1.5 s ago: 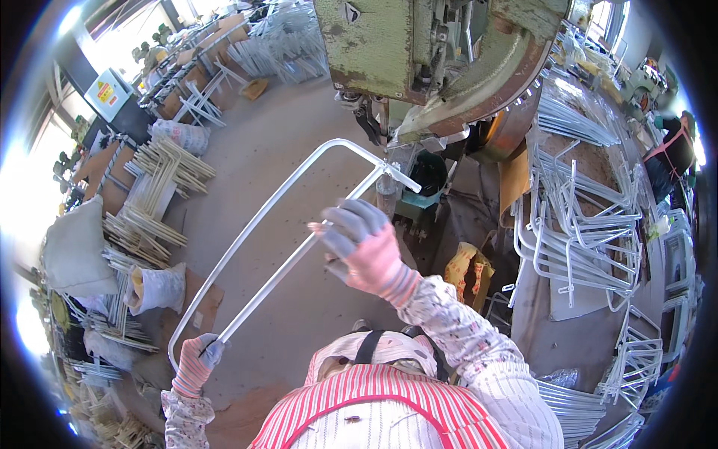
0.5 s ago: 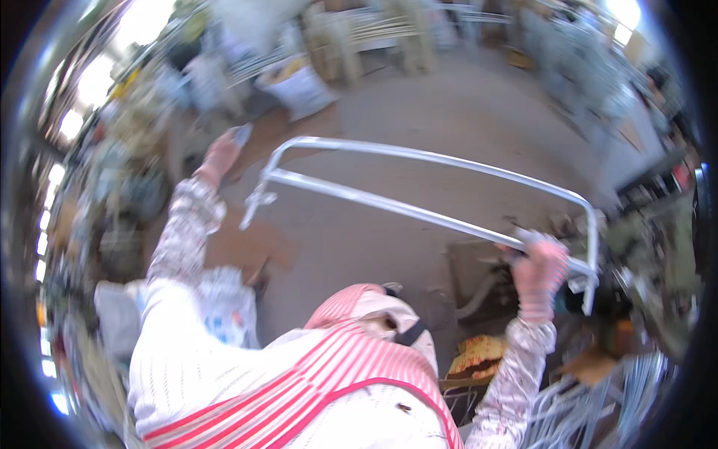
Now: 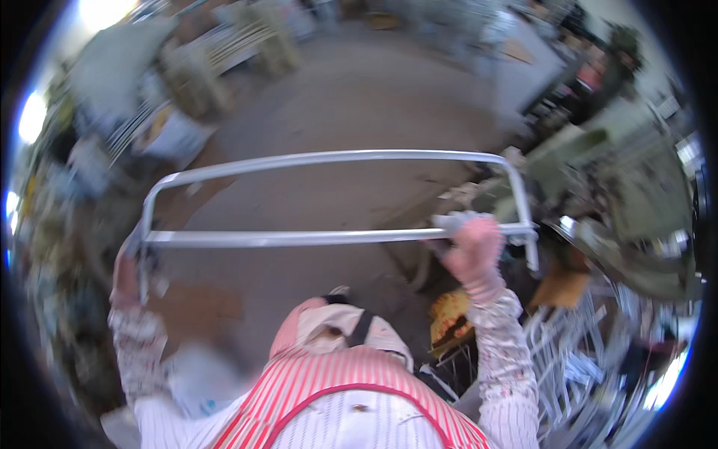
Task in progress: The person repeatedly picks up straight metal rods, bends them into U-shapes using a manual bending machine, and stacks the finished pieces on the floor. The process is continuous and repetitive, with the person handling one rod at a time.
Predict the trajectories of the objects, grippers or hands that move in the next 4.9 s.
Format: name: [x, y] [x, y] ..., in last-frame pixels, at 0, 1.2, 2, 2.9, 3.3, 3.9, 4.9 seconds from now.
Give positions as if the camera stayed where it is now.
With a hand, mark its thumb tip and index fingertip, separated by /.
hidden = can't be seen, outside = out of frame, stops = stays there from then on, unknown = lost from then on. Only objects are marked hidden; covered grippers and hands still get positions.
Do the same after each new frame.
U-shaped silver metal tube: [331, 156] [366, 131] [551, 365] [560, 362] [558, 363] [563, 368] [522, 409]
straight silver metal rod: [331, 237] [370, 215] [516, 331] [520, 330] [512, 328] [523, 334] [464, 428]
left hand: [137, 229]/[154, 229] [141, 186]/[154, 181] [530, 220]/[535, 211] [509, 207]/[505, 211] [496, 203]/[495, 200] [499, 227]/[491, 218] [479, 299]/[474, 295]
right hand: [426, 238]/[450, 234] [436, 228]/[436, 221] [493, 366]/[513, 344] [520, 362]/[534, 339] [513, 363]/[527, 340] [511, 363]/[529, 338] [464, 413]/[479, 393]

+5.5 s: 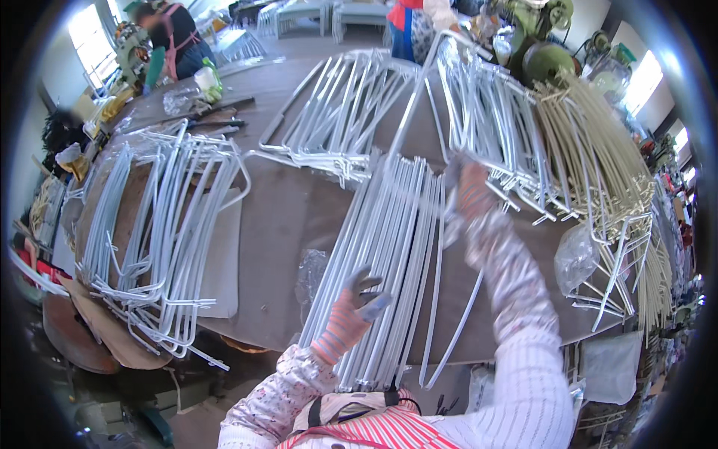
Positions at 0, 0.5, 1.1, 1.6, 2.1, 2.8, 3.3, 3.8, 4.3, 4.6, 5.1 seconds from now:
U-shaped silver metal tube: [408, 112] [446, 121] hidden hidden hidden hidden hidden hidden hidden hidden hidden
straight silver metal rod: [447, 140] [489, 114] hidden hidden hidden hidden hidden hidden hidden hidden hidden
U-shaped silver metal tube: hidden hidden [184, 230] [173, 235] [168, 243] [137, 226] [231, 270] [230, 250] [180, 258] [121, 303] outside
straight silver metal rod: [466, 314] [466, 314] [466, 314] [479, 270] [480, 236] [335, 249] [304, 241] [321, 207] [352, 266] outside outside
left hand: [376, 299]/[361, 271] [289, 316]/[281, 308] [167, 276]/[164, 277] [170, 273]/[166, 269] [161, 261]/[158, 258] [135, 245]/[136, 246] [189, 251]/[186, 250] [231, 265]/[227, 266] [189, 288]/[179, 283] [140, 371]/[123, 361] outside
right hand: [452, 151]/[448, 156] [508, 134]/[509, 134] [506, 213]/[517, 203] [485, 292]/[491, 291] [484, 301]/[494, 303] [420, 263]/[419, 263] [393, 272]/[393, 272] [393, 259]/[391, 258] [407, 254]/[402, 252] [390, 311]/[383, 304] [205, 434]/[194, 426]

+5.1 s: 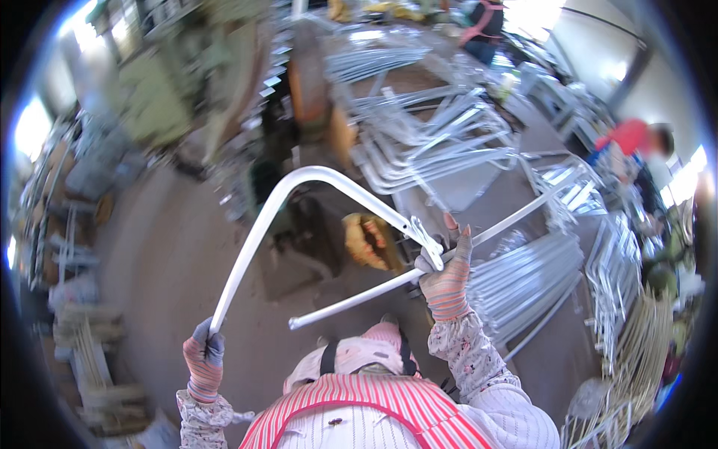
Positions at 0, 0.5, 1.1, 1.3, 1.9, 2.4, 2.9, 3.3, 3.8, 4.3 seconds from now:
U-shaped silver metal tube: [222, 309] [156, 339] [152, 328] [150, 320] [146, 319] [146, 325] [147, 337] [140, 313] [142, 311] [186, 307]
straight silver metal rod: [460, 249] [290, 208] [300, 215] [273, 247] [195, 317] [196, 348] [194, 370] [205, 325] [204, 331] [246, 363]
left hand: [218, 330]/[219, 320] [163, 343]/[170, 344] [160, 328]/[147, 318] [237, 355]/[218, 329] [189, 430]/[177, 421] outside outside outside outside [145, 443]/[146, 434]
right hand: [468, 227]/[447, 215] [265, 189]/[269, 196] [282, 205]/[280, 218] [238, 273]/[236, 284] [203, 301]/[203, 280] [208, 300]/[206, 277] [207, 297]/[208, 273] [206, 299]/[210, 276] [202, 302]/[205, 284] [252, 369]/[249, 345]

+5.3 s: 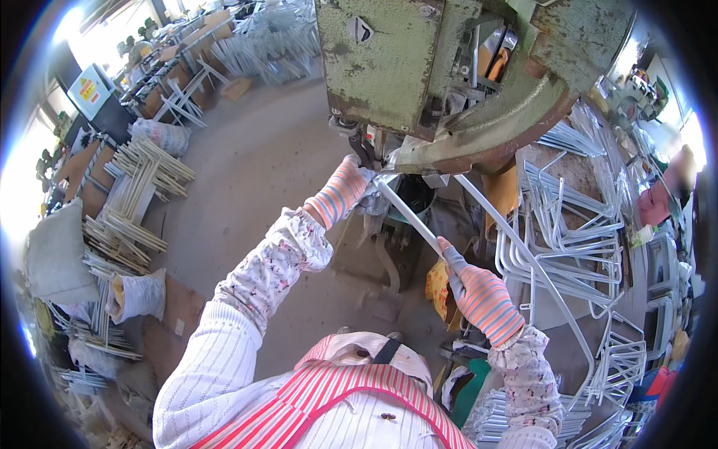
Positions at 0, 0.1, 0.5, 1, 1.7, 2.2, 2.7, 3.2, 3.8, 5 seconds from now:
U-shaped silver metal tube: [533, 264] [533, 263] [531, 275] [527, 281] [530, 323] [608, 396] outside hidden hidden hidden
straight silver metal rod: [454, 264] [454, 265] [456, 270] [453, 277] [485, 376] [583, 436] hidden hidden hidden hidden
U-shaped silver metal tube: hidden hidden hidden hidden hidden hidden hidden [569, 270] [617, 242] [243, 306]
straight silver metal rod: hidden hidden hidden hidden outside outside outside outside outside [449, 303]
left hand: [374, 171]/[375, 179] [374, 175]/[375, 187] [363, 204]/[352, 203] [361, 205]/[349, 206] [372, 249]/[372, 246] [536, 415]/[548, 400] [523, 351]/[532, 335] [549, 264]/[549, 252] [614, 252]/[610, 249] [214, 342]/[219, 353]
right hand: [453, 276]/[443, 237] [453, 277]/[443, 237] [453, 280]/[445, 239] [453, 284]/[443, 242] [434, 346]/[433, 331] [554, 423]/[554, 419] outside outside outside [484, 273]/[461, 264]

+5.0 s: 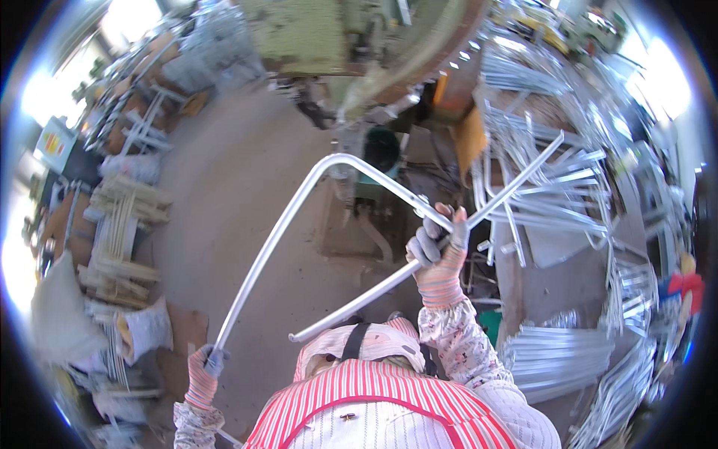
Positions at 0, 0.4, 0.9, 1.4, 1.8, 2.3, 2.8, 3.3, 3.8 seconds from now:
U-shaped silver metal tube: [238, 305] [196, 294] [199, 267] [197, 256] [195, 240] [190, 228] [202, 216] [194, 204] [195, 209]
straight silver metal rod: [438, 249] [380, 176] [380, 197] [288, 282] [259, 261] [247, 258] [238, 253] [239, 245] [234, 255]
left hand: [218, 349]/[225, 359] [188, 329]/[198, 346] [183, 312]/[179, 315] [222, 383]/[216, 377] [203, 386]/[203, 385] [176, 378]/[192, 397] [133, 363]/[136, 362] [116, 352]/[130, 365] [117, 355]/[132, 368]
right hand: [466, 211]/[439, 207] [369, 142]/[367, 152] [380, 168]/[373, 176] [309, 295]/[287, 278] [269, 262]/[272, 233] [260, 270]/[264, 237] [257, 245]/[265, 228] [247, 251]/[265, 222] [260, 243]/[266, 229]

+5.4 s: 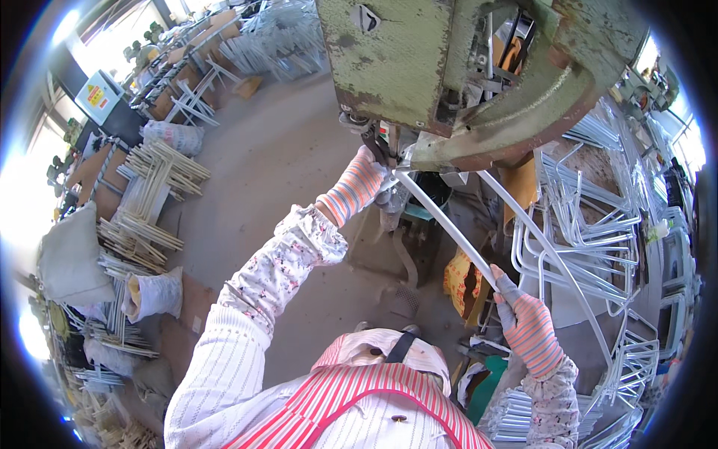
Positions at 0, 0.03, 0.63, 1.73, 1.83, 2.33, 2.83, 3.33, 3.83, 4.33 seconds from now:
U-shaped silver metal tube: [558, 260] [557, 260] [550, 266] [546, 284] [548, 287] [578, 333] [624, 412] [603, 444] hidden hidden
straight silver metal rod: [485, 269] [484, 269] [470, 268] [473, 286] [475, 288] [527, 384] [590, 446] hidden hidden hidden
U-shaped silver metal tube: hidden hidden hidden hidden hidden hidden hidden hidden [580, 273] [624, 268]
left hand: [387, 163]/[390, 161] [386, 164]/[389, 164] [447, 261]/[447, 250] [448, 266]/[446, 259] [449, 265]/[447, 258] [431, 323]/[426, 314] outside [535, 377]/[550, 363] [558, 277]/[559, 263] [609, 273]/[612, 263]
right hand: [499, 304]/[494, 271] [498, 305]/[493, 272] [490, 309]/[486, 273] [487, 320]/[481, 281] [488, 319]/[483, 281] [512, 380]/[517, 360] [591, 441]/[586, 439] unknown

